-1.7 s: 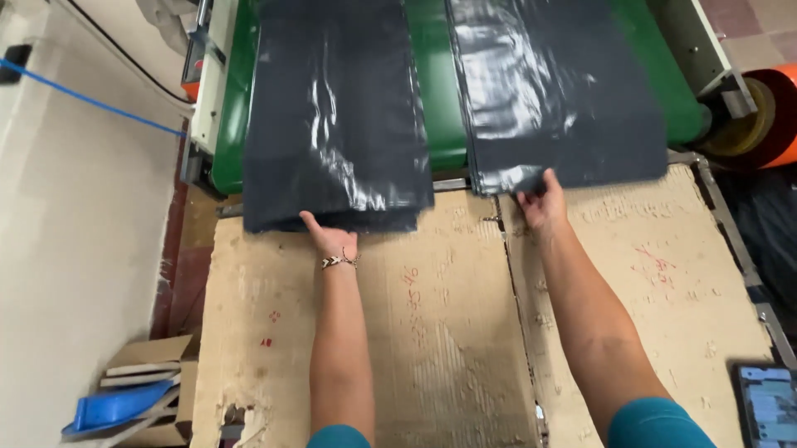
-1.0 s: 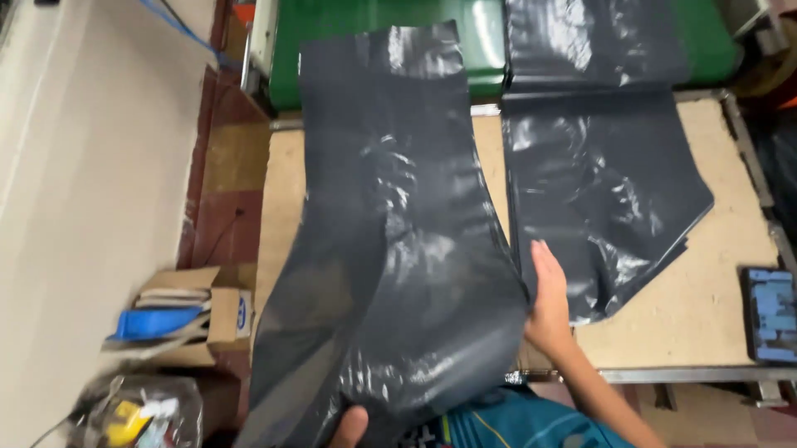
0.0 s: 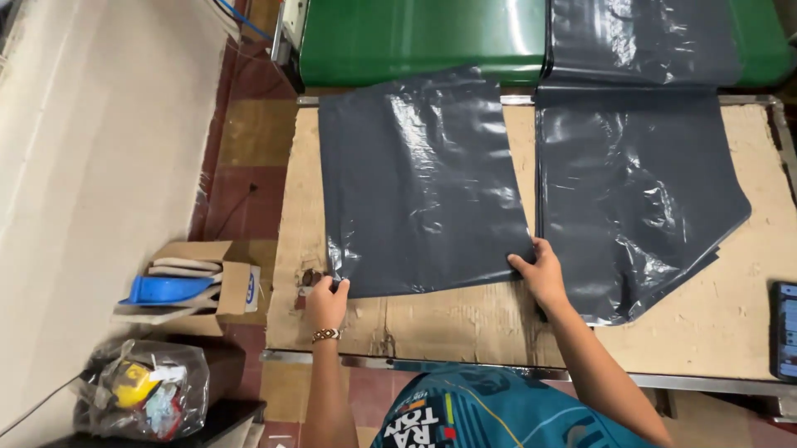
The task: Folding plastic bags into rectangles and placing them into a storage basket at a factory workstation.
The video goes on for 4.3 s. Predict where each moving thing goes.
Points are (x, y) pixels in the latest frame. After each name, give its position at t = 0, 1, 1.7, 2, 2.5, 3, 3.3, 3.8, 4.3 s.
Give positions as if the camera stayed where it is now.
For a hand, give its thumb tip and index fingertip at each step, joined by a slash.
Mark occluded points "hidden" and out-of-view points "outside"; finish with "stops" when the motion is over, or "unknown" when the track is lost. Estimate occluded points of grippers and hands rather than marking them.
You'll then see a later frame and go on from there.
black plastic bag bundle: (423, 187) (434, 204) (422, 242) (428, 252) (427, 256) (427, 263) (424, 270) (460, 277) (386, 268)
black plastic bag bundle: (638, 156) (638, 156) (638, 156) (638, 156) (638, 156) (638, 156) (638, 156) (638, 156) (636, 204)
left hand: (348, 282)/(338, 293) (442, 214)/(431, 187) (320, 179)/(365, 182) (324, 220)/(325, 218) (336, 294)/(345, 277) (351, 316)/(343, 313) (373, 355)/(366, 355) (401, 250)/(402, 258) (341, 256)/(328, 249)
right hand: (508, 259)/(525, 243) (505, 135)/(521, 110) (510, 226)/(511, 224) (529, 278)/(516, 261) (517, 296)/(516, 272) (504, 322)/(494, 308) (403, 342)/(391, 322) (491, 326)/(483, 323) (642, 289)/(636, 285)

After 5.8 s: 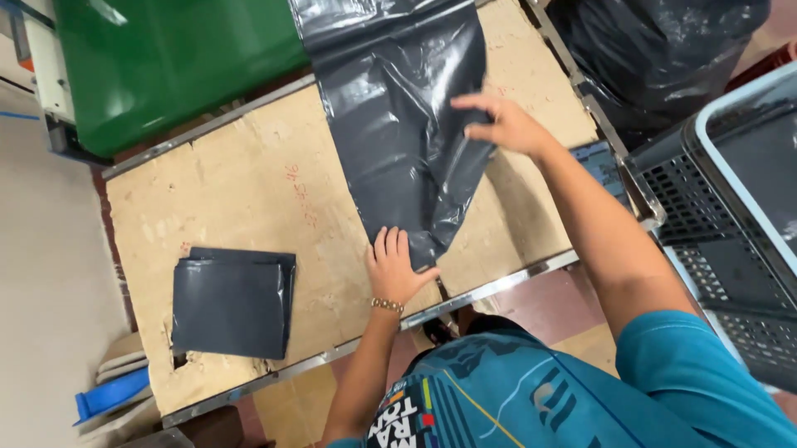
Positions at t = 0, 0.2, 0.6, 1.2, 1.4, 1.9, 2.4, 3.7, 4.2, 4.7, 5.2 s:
black plastic bag bundle: (401, 112) (405, 120) (407, 203) (409, 196) (412, 176) (405, 169) (398, 159) (416, 214) (436, 223) (468, 198) (474, 189)
left hand: (440, 269)/(402, 234) (393, 242)/(390, 234) (374, 350)/(375, 351) (290, 128)/(311, 137) (305, 154)/(308, 164) (311, 160)/(307, 165) (361, 135)/(388, 145) (395, 306)/(377, 300) (442, 292)/(429, 291) (415, 197)/(402, 207) (426, 182)/(407, 185)
right hand: (470, 134)/(453, 103) (484, 117)/(475, 107) (547, 243)/(533, 235) (483, 124)/(487, 113) (450, 100)/(455, 95) (428, 75)/(453, 55) (413, 62)/(420, 53) (519, 219)/(509, 215) (434, 302)/(425, 283) (508, 229)/(502, 239) (511, 240)/(507, 244)

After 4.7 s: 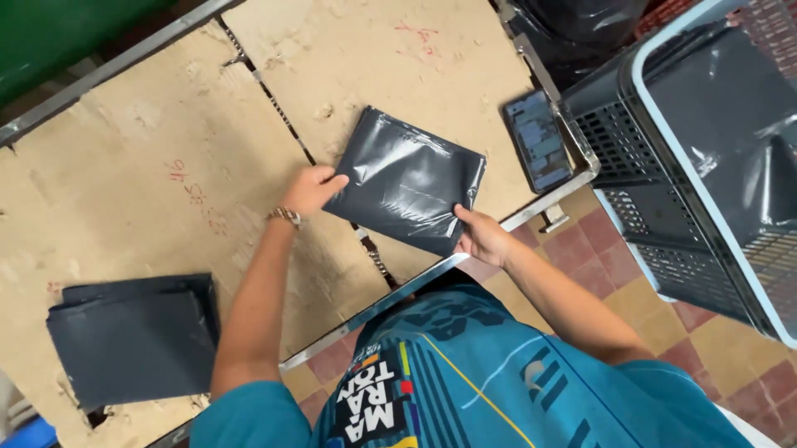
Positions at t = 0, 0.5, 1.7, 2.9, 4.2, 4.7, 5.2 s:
black plastic bag bundle: (135, 341) (135, 341) (136, 341) (114, 353) (543, 171) outside (764, 108)
black plastic bag bundle: (406, 179) (414, 172) (267, 323) (91, 353) (575, 160) outside outside
left hand: (345, 179)/(331, 193) (355, 163)/(333, 169) (69, 352)/(67, 357) (113, 352)/(53, 347) (530, 115)/(457, 53) outside (743, 65)/(724, 57)
right hand: (453, 206)/(448, 215) (457, 215)/(453, 219) (305, 294)/(314, 292) (185, 411)/(134, 402) (607, 174)/(620, 147) outside (796, 121)/outside

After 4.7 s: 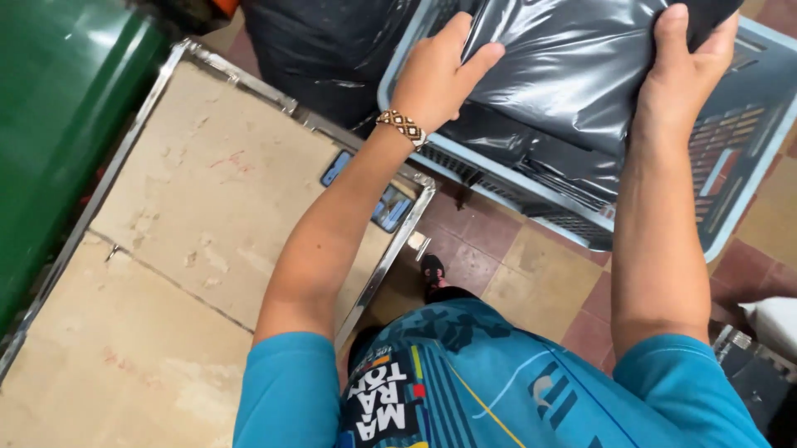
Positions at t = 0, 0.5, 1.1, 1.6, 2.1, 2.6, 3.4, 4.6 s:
black plastic bag bundle: (573, 75) (511, 76) (506, 95) hidden hidden hidden hidden hidden
black plastic bag bundle: (573, 62) (518, 60) (511, 84) (498, 83) (498, 83) hidden hidden hidden
black plastic bag bundle: hidden hidden hidden hidden hidden outside (52, 300) (43, 364)
left hand: (494, 50)/(467, 55) (450, 66)/(439, 64) (467, 67)/(450, 56) (439, 55)/(445, 45) (74, 356)/(88, 349) outside/(37, 323) outside outside
right hand: (676, 7)/outside (553, 67)/(565, 57) (545, 93)/(553, 97) (574, 75)/(598, 69) (211, 225)/(205, 227) (123, 195)/(127, 197) (205, 331)/(212, 312) (113, 393)/(125, 370)

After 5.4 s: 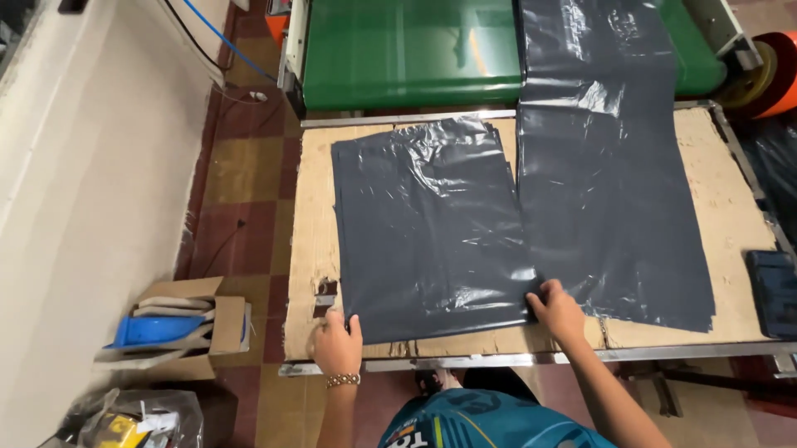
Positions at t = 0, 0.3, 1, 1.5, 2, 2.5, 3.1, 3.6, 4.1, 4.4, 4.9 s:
black plastic bag bundle: (432, 233) (436, 227) (434, 226) (431, 281) (439, 281) (437, 282) (450, 289) (491, 282) (400, 267) stops
black plastic bag bundle: (604, 162) (604, 162) (604, 162) (604, 162) (604, 162) (604, 162) (604, 162) (604, 162) (614, 187) (659, 174) (729, 148)
left hand: (354, 313)/(343, 320) (437, 245)/(423, 221) (435, 205)/(438, 212) (359, 264)/(356, 266) (360, 337)/(362, 306) (354, 346)/(360, 338) (440, 384)/(418, 381) (444, 261)/(431, 263) (405, 236)/(395, 218) (586, 331)/(580, 278) (563, 288)/(569, 270)
right hand: (529, 291)/(542, 289) (494, 196)/(510, 179) (476, 163)/(479, 151) (518, 271)/(521, 261) (532, 328)/(523, 280) (542, 326)/(526, 313) (436, 383)/(425, 347) (530, 311)/(509, 318) (683, 278)/(710, 279) (677, 266)/(696, 271) (796, 225)/outside

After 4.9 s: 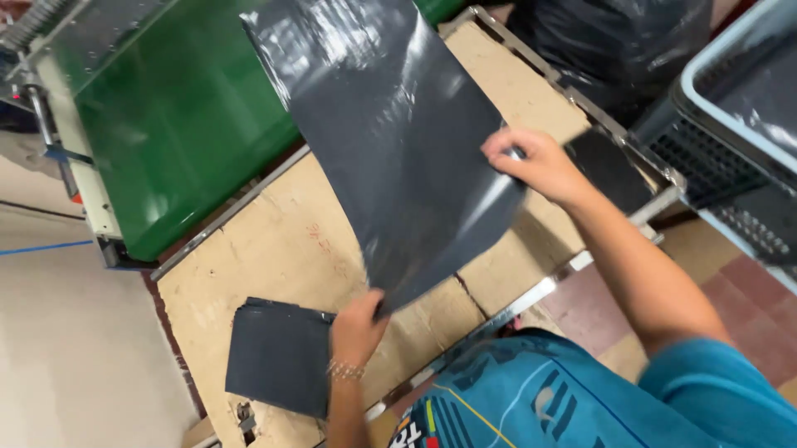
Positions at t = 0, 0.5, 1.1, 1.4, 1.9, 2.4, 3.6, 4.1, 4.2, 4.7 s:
black plastic bag bundle: (392, 143) (394, 202) (417, 195) (406, 190) (403, 185) (401, 183) (416, 220) (421, 234) (422, 242) (465, 210)
left hand: (382, 318)/(379, 299) (340, 387)/(302, 390) (330, 201)/(318, 205) (316, 197)/(312, 202) (316, 185)/(307, 193) (354, 177)/(337, 176) (344, 231)/(331, 229) (438, 298)/(433, 300) (469, 308)/(459, 307) (423, 208)/(426, 220)
right hand: (501, 163)/(496, 143) (594, 197)/(548, 199) (425, 98)/(433, 95) (416, 107)/(429, 79) (409, 101)/(432, 73) (411, 111)/(428, 84) (516, 191)/(489, 194) (451, 294)/(421, 266) (463, 302)/(442, 279) (518, 213)/(519, 226)

